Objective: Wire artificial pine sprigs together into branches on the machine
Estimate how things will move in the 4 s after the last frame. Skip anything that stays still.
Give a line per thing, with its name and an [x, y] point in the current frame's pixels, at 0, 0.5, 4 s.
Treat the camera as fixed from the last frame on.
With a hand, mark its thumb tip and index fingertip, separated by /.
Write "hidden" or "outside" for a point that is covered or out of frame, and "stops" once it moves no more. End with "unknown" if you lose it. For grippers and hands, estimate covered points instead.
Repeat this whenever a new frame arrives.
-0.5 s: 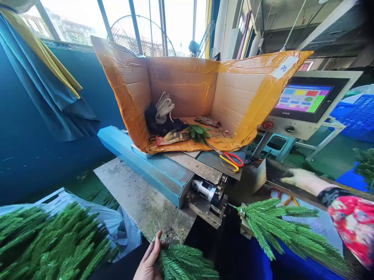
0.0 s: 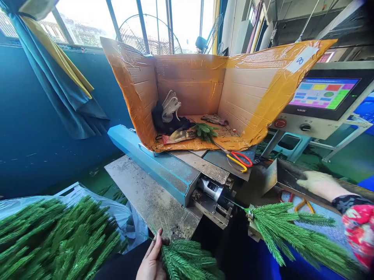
bunch of artificial pine sprigs: [188, 261] [192, 260] [196, 261]

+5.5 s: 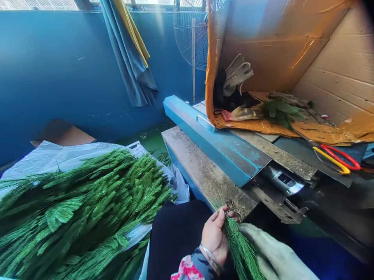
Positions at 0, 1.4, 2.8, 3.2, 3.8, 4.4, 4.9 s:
bunch of artificial pine sprigs: hidden hidden hidden hidden [212, 249] [218, 258] [219, 255]
left hand: [225, 209]/[227, 208] [235, 218]/[230, 211] unknown

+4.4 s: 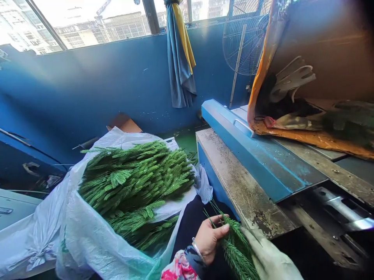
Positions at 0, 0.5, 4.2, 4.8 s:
bunch of artificial pine sprigs: [238, 250] [240, 248] hidden outside
left hand: [232, 227]/[229, 217] [228, 216]/[229, 218] unknown
right hand: [259, 251]/[240, 229] [262, 264]/[244, 228] unknown

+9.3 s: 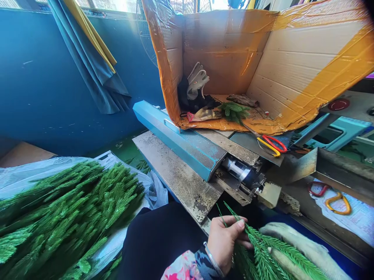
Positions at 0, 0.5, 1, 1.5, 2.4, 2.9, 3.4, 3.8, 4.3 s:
bunch of artificial pine sprigs: [272, 255] [264, 256] [254, 252] [253, 248] [257, 255] [260, 258] [259, 257] [250, 257] [249, 254]
left hand: [250, 221]/[250, 223] [249, 221]/[249, 225] [241, 215]/[241, 216] [241, 218]/[239, 215] [240, 221]/[244, 224] [243, 226]/[247, 227] [230, 218]/[234, 219] [234, 223]/[236, 223] [231, 222]/[233, 225]

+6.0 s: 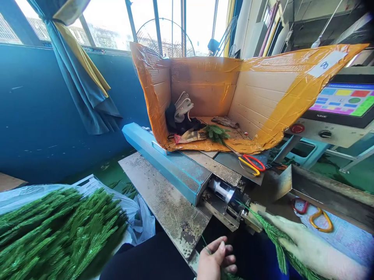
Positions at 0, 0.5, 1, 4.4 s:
bunch of artificial pine sprigs: [280, 243] [280, 254] [280, 267] hidden
left hand: [226, 241]/[225, 240] [224, 242]/[223, 241] [255, 228]/[256, 233] outside

